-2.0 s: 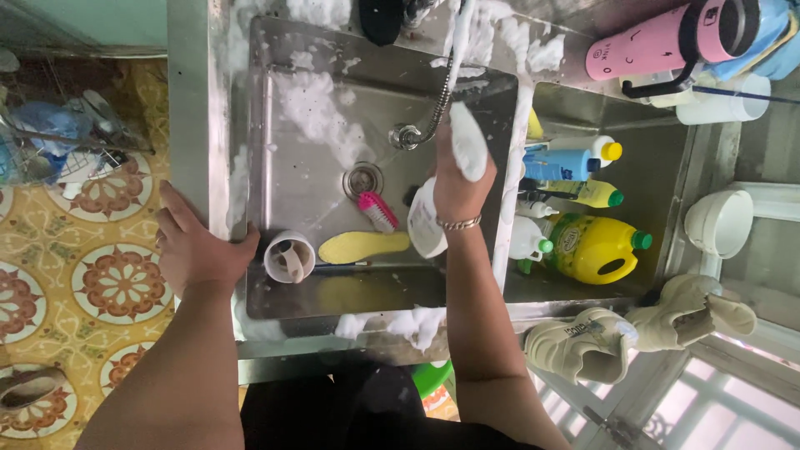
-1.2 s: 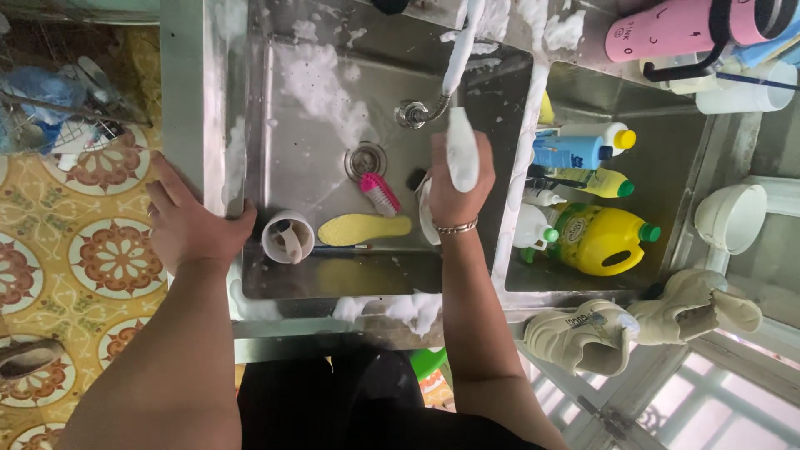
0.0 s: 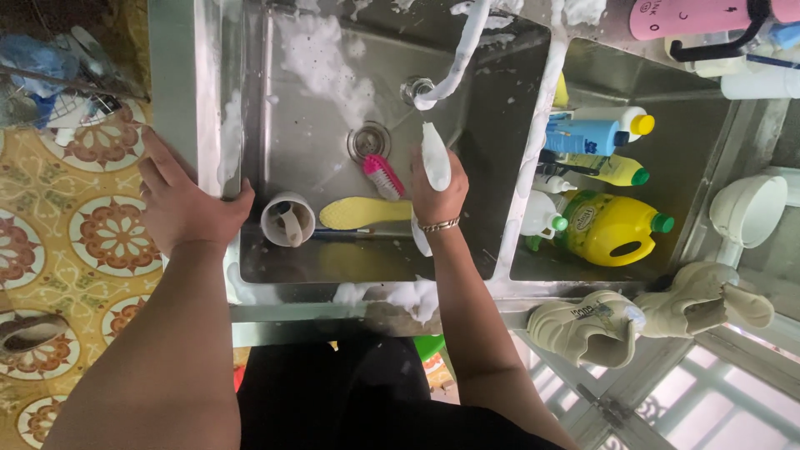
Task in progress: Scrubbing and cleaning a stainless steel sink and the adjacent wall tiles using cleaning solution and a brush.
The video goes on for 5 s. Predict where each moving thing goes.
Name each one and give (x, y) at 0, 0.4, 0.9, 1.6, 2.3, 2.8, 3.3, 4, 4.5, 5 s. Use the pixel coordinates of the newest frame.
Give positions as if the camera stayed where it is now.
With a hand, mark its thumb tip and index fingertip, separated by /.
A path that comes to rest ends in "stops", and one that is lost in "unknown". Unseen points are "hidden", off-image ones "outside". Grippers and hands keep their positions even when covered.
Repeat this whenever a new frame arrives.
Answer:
white spray bottle: (430, 194) (420, 175) (404, 162) (458, 182) (473, 149) (432, 59) stops
white-handled scrub brush: (418, 153) (418, 153) (418, 153) (418, 153) (418, 153) (418, 153) (424, 104) (298, 90) (305, 60) (341, 50)
left hand: (245, 186)/(139, 131) (247, 186)/(139, 132) (248, 188)/(140, 134) (250, 190)/(147, 135) (252, 189)/(149, 137) (254, 188)/(157, 136) (256, 190)/(157, 139) (256, 186)/(154, 135) (256, 181)/(157, 125) (260, 182)/(161, 126)
right hand: (417, 151)/(426, 152) (406, 155)/(419, 153) (397, 144)/(411, 138) (477, 112)/(463, 128) (515, 97)/(504, 100) (466, 112)/(469, 97) (434, 151)/(434, 147) (340, 141)/(334, 116) (359, 127)/(354, 113) (381, 129)/(382, 105)

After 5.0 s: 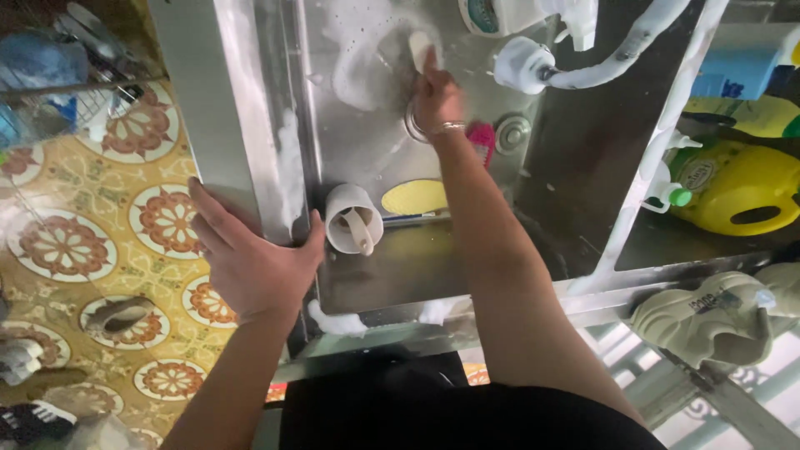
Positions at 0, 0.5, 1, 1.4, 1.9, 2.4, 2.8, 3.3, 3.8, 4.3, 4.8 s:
white-handled scrub brush: (422, 53) (396, 82) (407, 100) (419, 104) (417, 88) (405, 60) (407, 63) (421, 90) (414, 64) (424, 74) (428, 73)
right hand: (431, 88)/(431, 56) (409, 101)/(404, 70) (414, 119)/(411, 87) (420, 119)/(417, 90) (414, 106)/(408, 80) (411, 89)/(398, 60) (408, 94)/(398, 66) (417, 106)/(406, 78) (416, 89)/(407, 67) (419, 88)/(415, 67) (423, 85)/(417, 82)

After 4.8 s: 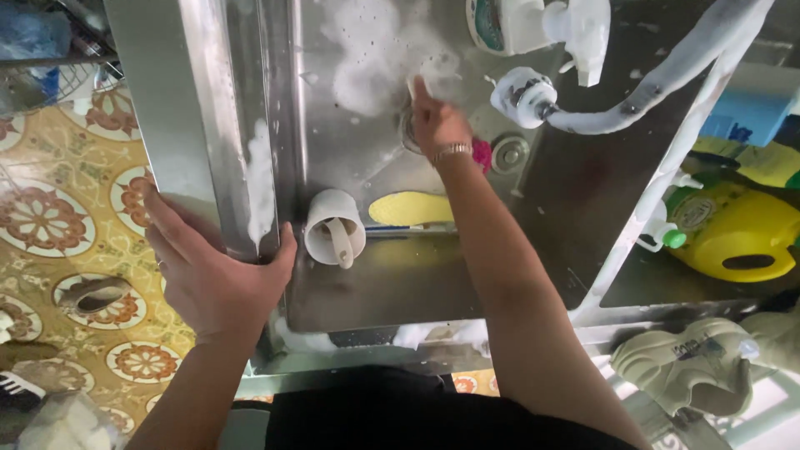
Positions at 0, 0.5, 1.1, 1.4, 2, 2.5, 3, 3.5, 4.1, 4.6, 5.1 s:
white-handled scrub brush: (416, 90) (398, 59) (379, 76) outside (337, 28) (363, 55) (370, 64) (386, 96) (386, 90) (355, 92) (389, 83)
left hand: (281, 229)/(139, 193) (279, 235)/(135, 194) (281, 235)/(135, 192) (282, 234)/(135, 191) (281, 233)/(128, 192) (279, 237)/(126, 198) (279, 234)/(123, 194) (283, 240)/(129, 198) stops
right hand: (414, 97)/(409, 92) (401, 84)/(396, 54) (383, 96)/(378, 64) (374, 20)/(371, 5) (347, 49)/(340, 18) (370, 85)/(358, 50) (375, 89)/(368, 57) (393, 111)/(379, 84) (389, 102)/(380, 80) (364, 110)/(353, 83) (396, 102)/(385, 76)

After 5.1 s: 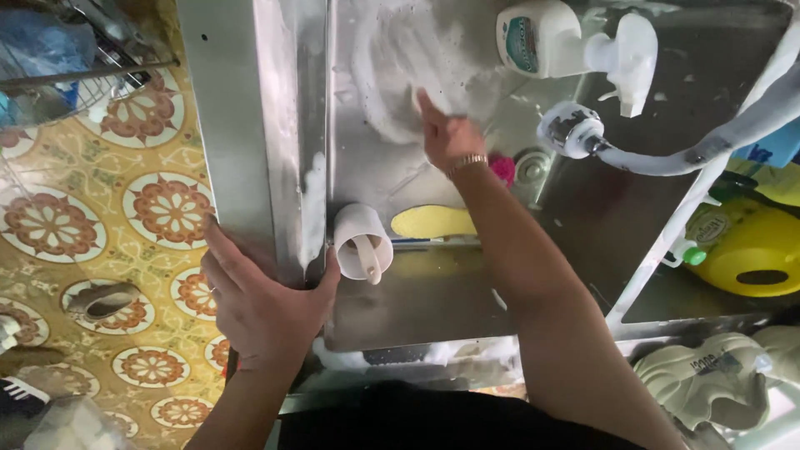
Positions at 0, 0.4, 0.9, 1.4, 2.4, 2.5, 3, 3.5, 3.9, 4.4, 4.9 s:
white-handled scrub brush: (421, 100) (432, 120) (437, 120) (436, 97) (453, 65) (417, 86) (445, 76) (434, 92) (466, 69) (429, 108) (465, 78)
right hand: (427, 118)/(417, 93) (428, 136)/(418, 111) (438, 136)/(430, 111) (435, 109)/(431, 80) (453, 85)/(461, 57) (426, 102)/(426, 73) (442, 99)/(455, 74) (431, 115)/(437, 86) (446, 98)/(454, 74) (438, 117)/(443, 91) (454, 103)/(467, 83)

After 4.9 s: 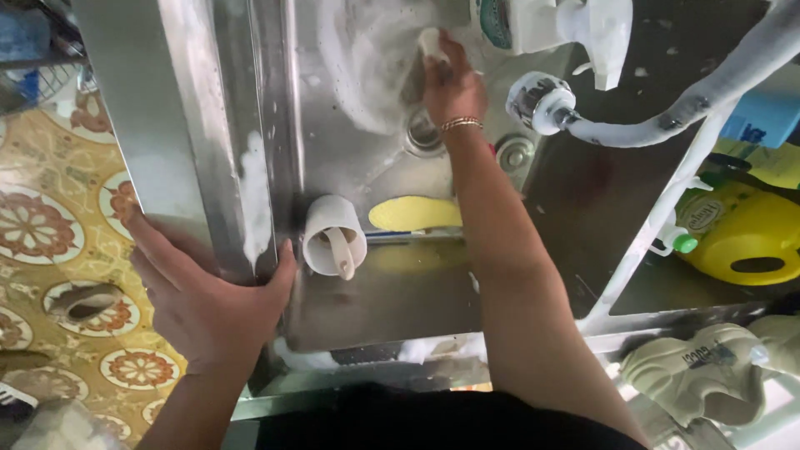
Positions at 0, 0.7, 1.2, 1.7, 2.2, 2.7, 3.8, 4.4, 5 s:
white-handled scrub brush: (432, 48) (445, 41) (418, 40) (409, 71) (400, 70) (386, 22) (304, 65) (318, 95) (360, 182)
left hand: (285, 247)/(117, 209) (285, 245)/(123, 206) (284, 250)/(124, 211) (285, 248)/(118, 207) (287, 246)/(121, 210) (286, 250)/(118, 213) (289, 244)/(123, 206) (294, 245)/(132, 205) (293, 258)/(137, 227)
right hand: (422, 77)/(435, 54) (439, 72)/(450, 46) (423, 65)/(431, 38) (418, 78)/(425, 50) (400, 85)/(402, 55) (374, 40)/(376, 25) (300, 70)/(311, 44) (304, 86)/(316, 72) (344, 218)/(362, 177)

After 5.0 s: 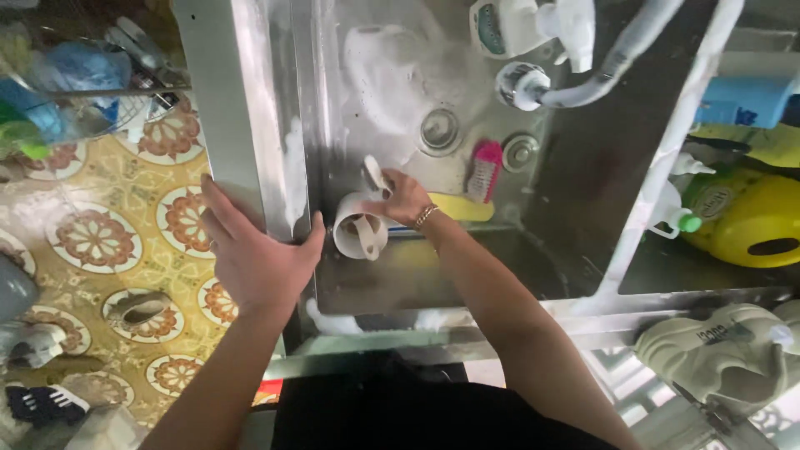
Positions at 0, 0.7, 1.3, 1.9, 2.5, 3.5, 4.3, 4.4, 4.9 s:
white-handled scrub brush: (376, 176) (574, 88) (379, 103) (368, 208) (377, 242) (485, 146) (415, 199) (417, 193) (467, 193)
white plastic cup with a utensil in it: (360, 226) (526, 89) (557, 75) stops
yellow shoe insole: (452, 207) (452, 207) (452, 207) (452, 207) (452, 207) (452, 207) (452, 207) (446, 216) (490, 218)
thin blue paintbrush: (405, 229) (405, 229) (405, 229) (405, 229) (379, 257) hidden hidden hidden hidden
left hand: (317, 218)/(200, 177) (314, 220)/(204, 187) (314, 217)/(195, 185) (313, 218)/(196, 179) (319, 219)/(210, 185) (315, 223)/(202, 195) (315, 224)/(202, 192) (316, 224)/(202, 191) (322, 224)/(210, 193)
right hand: (362, 207)/(379, 174) (543, 107)/(547, 102) (394, 124)/(388, 100) (382, 218)/(387, 198) (397, 259)/(398, 251) (500, 174)/(505, 157) (432, 203)/(434, 191) (430, 199)/(434, 185) (483, 220)/(481, 197)

